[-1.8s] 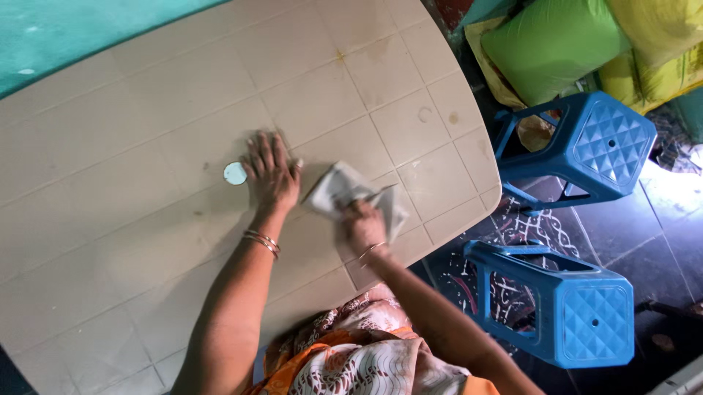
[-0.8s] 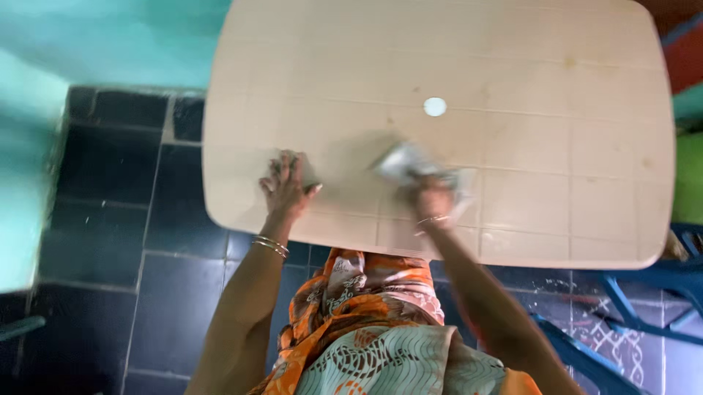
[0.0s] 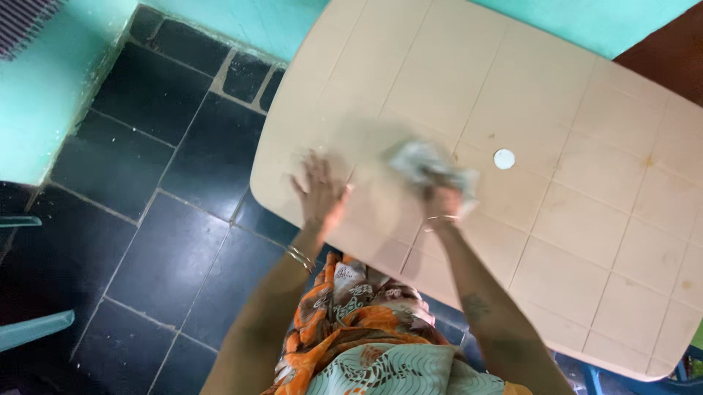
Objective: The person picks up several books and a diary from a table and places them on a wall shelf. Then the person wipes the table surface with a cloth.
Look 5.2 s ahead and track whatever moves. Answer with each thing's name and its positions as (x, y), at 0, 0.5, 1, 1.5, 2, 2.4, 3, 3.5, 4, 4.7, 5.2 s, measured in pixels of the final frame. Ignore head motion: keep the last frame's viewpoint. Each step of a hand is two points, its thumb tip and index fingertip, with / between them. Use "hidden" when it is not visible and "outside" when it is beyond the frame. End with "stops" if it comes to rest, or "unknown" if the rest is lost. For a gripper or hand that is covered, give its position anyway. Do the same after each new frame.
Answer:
light grey wiping cloth: (433, 173) (517, 165) (521, 140) (370, 103) (490, 55) (339, 10) (475, 47) outside (410, 28) (324, 38) (500, 137)
left hand: (352, 184)/(323, 157) (426, 186)/(422, 152) (376, 128)/(357, 97) (335, 97)/(328, 71) (314, 76)/(297, 50) (311, 74)/(289, 48) (316, 71)/(292, 45) (315, 75)/(294, 47) (312, 75)/(292, 49) (311, 75)/(293, 48) (308, 71)/(288, 46)
right hand: (427, 186)/(428, 171) (482, 150)/(505, 144) (498, 157)/(520, 139) (370, 121)/(378, 105) (472, 60)/(490, 46) (320, 27)/outside (446, 52)/(474, 38) (333, 3)/outside (385, 43)/(401, 15) (304, 52)/(308, 26) (478, 127)/(509, 131)

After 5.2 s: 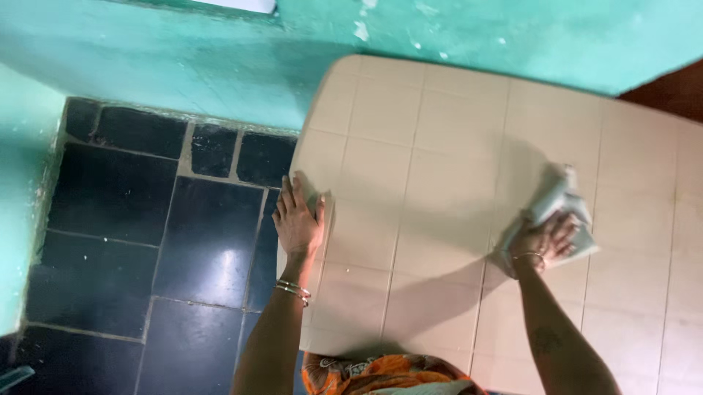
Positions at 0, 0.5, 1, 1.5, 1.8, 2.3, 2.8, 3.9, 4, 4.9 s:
light grey wiping cloth: (556, 219) (380, 221) (390, 275) (628, 370) (483, 341) outside (454, 316) (395, 283) (429, 285) (580, 352)
left hand: (321, 198)/(293, 176) (312, 201)/(285, 180) (317, 267)/(286, 240) (455, 338)/(446, 290) (461, 359)/(459, 318) (400, 370)/(387, 328) (320, 360)/(292, 314) (370, 341)/(348, 292) (386, 341)/(365, 286) (516, 366)/(518, 278)
right hand: (527, 212)/(563, 210) (354, 243)/(371, 211) (374, 301)/(376, 268) (594, 359)/(621, 353) (477, 369)/(472, 336) (600, 388)/(630, 377) (409, 321)/(447, 301) (382, 312)/(384, 281) (417, 309)/(422, 284) (550, 378)/(571, 349)

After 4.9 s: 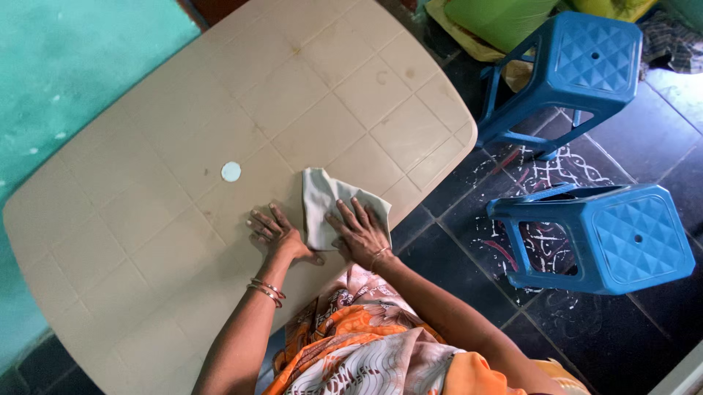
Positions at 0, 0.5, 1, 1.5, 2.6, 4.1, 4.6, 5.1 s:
light grey wiping cloth: (341, 211) (437, 102) (341, 166) (394, 57) (377, 55) (355, 139) (305, 102) (366, 173)
left hand: (324, 259)/(267, 205) (339, 241)/(284, 187) (342, 228)/(293, 175) (354, 210)/(291, 168) (346, 175)/(272, 146) (333, 164)/(263, 137) (334, 169)/(264, 150) (350, 222)/(307, 221)
right hand: (340, 246)/(330, 216) (423, 114)/(451, 94) (345, 184)/(333, 158) (380, 73)/(389, 38) (361, 64)/(350, 57) (348, 168)/(327, 144) (292, 123)/(279, 90) (370, 197)/(348, 173)

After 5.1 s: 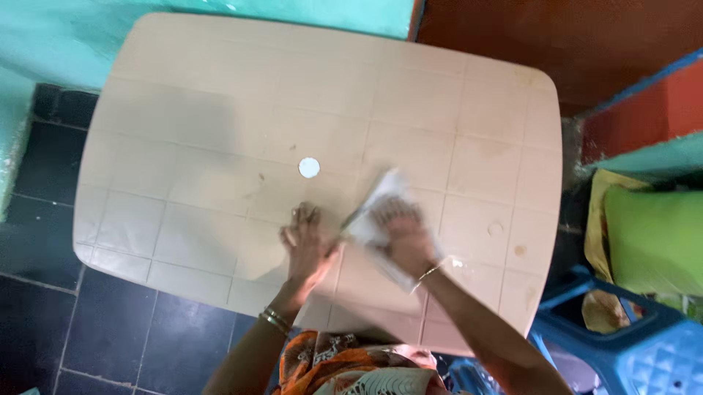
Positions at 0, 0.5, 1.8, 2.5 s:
light grey wiping cloth: (390, 227) (410, 282) (222, 78) (294, 74)
left hand: (340, 247)/(313, 212) (318, 255)/(305, 217) (162, 176)/(111, 117) (158, 180)/(113, 118)
right hand: (373, 247)/(378, 212) (387, 270)/(421, 257) (207, 94)/(211, 61) (269, 65)/(301, 51)

